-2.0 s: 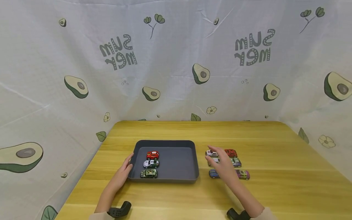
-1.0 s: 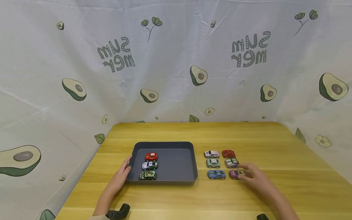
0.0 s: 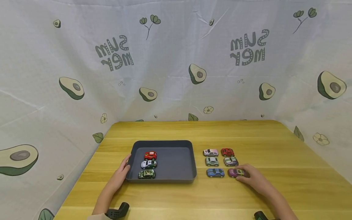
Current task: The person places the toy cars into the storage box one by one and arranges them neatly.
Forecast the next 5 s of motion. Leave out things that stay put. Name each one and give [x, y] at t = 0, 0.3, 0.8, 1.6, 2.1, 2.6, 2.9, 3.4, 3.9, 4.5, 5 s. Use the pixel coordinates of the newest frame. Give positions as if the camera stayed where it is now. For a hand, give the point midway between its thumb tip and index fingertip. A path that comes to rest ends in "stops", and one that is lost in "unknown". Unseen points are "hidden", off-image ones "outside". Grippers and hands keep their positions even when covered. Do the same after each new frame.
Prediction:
purple and yellow toy car: [237, 173] [236, 173] [233, 169] [207, 162] [183, 163] [168, 170] [168, 173] stops
right hand: [242, 175] [242, 175] [239, 170] [212, 164] [188, 165] [173, 172] [173, 174] [173, 176] [172, 170] [190, 163] [220, 158]

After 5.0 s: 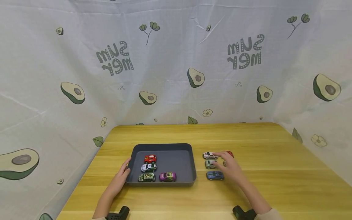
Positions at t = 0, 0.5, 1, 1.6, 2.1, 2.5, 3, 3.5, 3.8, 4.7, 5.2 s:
white toy car with green and blue stripes: [230, 163] [230, 164] [231, 164] [231, 165] [228, 161] [213, 161] [187, 160] [174, 160] [171, 162] [168, 166] [168, 166]
right hand: [220, 160] [237, 164] [238, 165] [237, 166] [232, 162] [219, 161] [191, 161] [177, 161] [175, 163] [172, 167] [175, 163]

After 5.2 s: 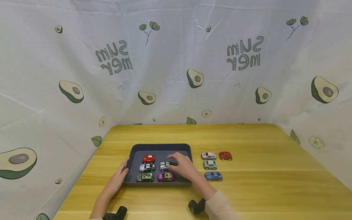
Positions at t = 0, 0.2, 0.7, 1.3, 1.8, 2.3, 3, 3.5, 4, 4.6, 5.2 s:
dark red toy car with black markings: [225, 156] [225, 156] [225, 156] [225, 156] [225, 156] [225, 156] [225, 156] [225, 156] [225, 155] [219, 150] [204, 146]
right hand: [173, 163] [176, 161] [189, 155] [205, 152] [220, 151] [229, 153] [231, 156] [231, 157] [230, 157] [224, 151] [209, 147]

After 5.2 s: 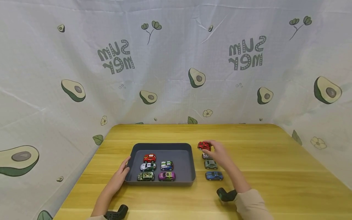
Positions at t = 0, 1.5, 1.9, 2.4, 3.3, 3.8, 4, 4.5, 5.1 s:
dark red toy car with black markings: [205, 146] [169, 153] [167, 156] stops
right hand: [210, 147] [172, 154] [172, 155] [171, 156] [181, 148] [196, 151] [202, 154] [214, 163] [219, 173]

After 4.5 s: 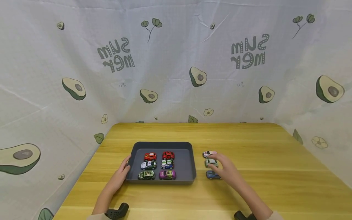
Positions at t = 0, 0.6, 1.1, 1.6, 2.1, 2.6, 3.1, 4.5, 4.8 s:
blue toy car: [213, 175] [213, 175] [215, 174] [215, 175] [212, 170] [209, 166] [200, 161] [184, 174] [184, 175]
right hand: [215, 162] [219, 173] [220, 175] [220, 176] [218, 171] [214, 166] [204, 163] [191, 177] [191, 178]

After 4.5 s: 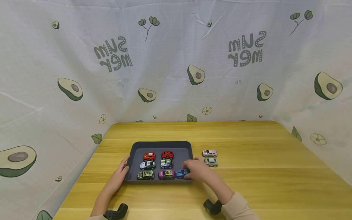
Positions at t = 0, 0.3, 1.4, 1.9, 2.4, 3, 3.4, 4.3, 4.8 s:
pale green toy car: [211, 162] [211, 162] [211, 162] [211, 162] [211, 162] [212, 162] [211, 159] [187, 155] [185, 159]
right hand: [191, 176] [191, 177] [203, 156] [215, 157] [216, 163] [217, 164] [216, 160] [192, 157] [189, 160]

